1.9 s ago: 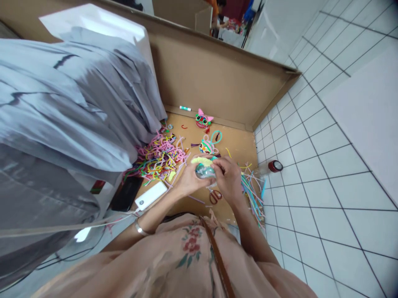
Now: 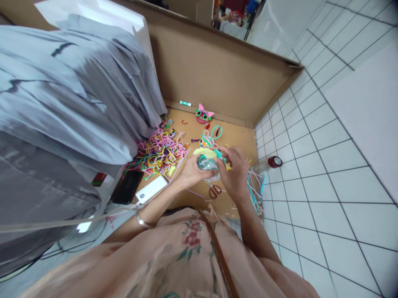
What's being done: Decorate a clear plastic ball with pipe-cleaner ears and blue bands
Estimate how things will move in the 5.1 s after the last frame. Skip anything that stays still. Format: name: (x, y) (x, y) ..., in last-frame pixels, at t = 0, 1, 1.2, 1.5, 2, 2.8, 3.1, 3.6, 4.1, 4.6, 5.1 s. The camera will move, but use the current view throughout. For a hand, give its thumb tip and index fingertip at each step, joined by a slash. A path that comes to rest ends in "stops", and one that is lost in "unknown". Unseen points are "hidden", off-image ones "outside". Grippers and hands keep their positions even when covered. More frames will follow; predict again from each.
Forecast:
clear plastic ball with yellow ears and blue bands: (208, 162) (231, 173) (235, 174) (235, 177) (234, 175) (233, 173) (232, 172) (232, 172) (230, 171) (228, 171) (227, 169)
left hand: (216, 171)/(213, 158) (234, 182)/(226, 162) (233, 174)/(229, 161) (231, 168)/(229, 164) (232, 167)/(229, 162) (226, 164)/(226, 160) (226, 163)/(227, 161) (226, 165)/(224, 161) (218, 161)/(220, 154) (215, 155)/(216, 156) (228, 175)/(220, 158)
right hand: (218, 158)/(214, 153) (225, 185)/(236, 169) (230, 187)/(241, 171) (229, 189)/(241, 172) (226, 187)/(241, 169) (225, 185)/(239, 167) (224, 184)/(237, 167) (224, 184)/(238, 166) (227, 183)/(235, 166) (226, 183)/(235, 165) (231, 178)/(231, 164)

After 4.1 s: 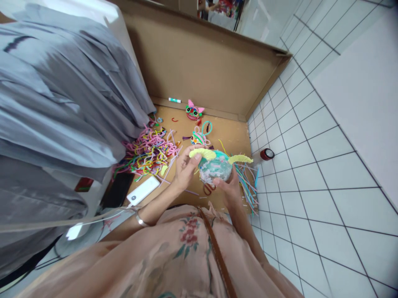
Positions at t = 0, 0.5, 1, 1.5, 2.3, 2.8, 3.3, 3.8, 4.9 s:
clear plastic ball with yellow ears and blue bands: (215, 166) (214, 166) (213, 164) (207, 164) (204, 166) (204, 166) (205, 167) (205, 163) (207, 166)
left hand: (200, 156)/(204, 150) (197, 151)/(199, 152) (213, 171)/(207, 154) (210, 171)/(203, 157) (205, 173)/(199, 160) (207, 176)/(201, 157) (211, 182)/(206, 159) (210, 176)/(201, 156) (199, 158)/(199, 152)
right hand: (213, 179)/(223, 161) (211, 179)/(222, 160) (216, 174)/(219, 159) (213, 177)/(218, 157) (205, 180)/(213, 159) (211, 173)/(213, 161) (211, 176)/(215, 162) (211, 172)/(216, 154) (211, 169)/(215, 152)

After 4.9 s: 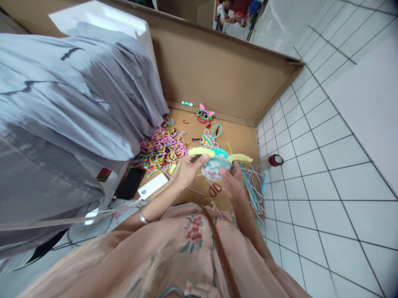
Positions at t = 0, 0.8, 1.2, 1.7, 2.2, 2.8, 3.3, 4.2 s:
left hand: (210, 157)/(209, 152) (210, 160)/(210, 153) (211, 159)/(209, 157) (211, 159)/(210, 150) (213, 158)/(210, 144) (212, 166)/(208, 146) (217, 174)/(209, 147) (218, 173)/(208, 149)
right hand: (221, 168)/(225, 153) (219, 171)/(226, 154) (217, 171)/(225, 154) (216, 169)/(226, 152) (212, 171)/(224, 153) (213, 172)/(225, 153) (219, 176)/(226, 153) (226, 168)/(228, 149)

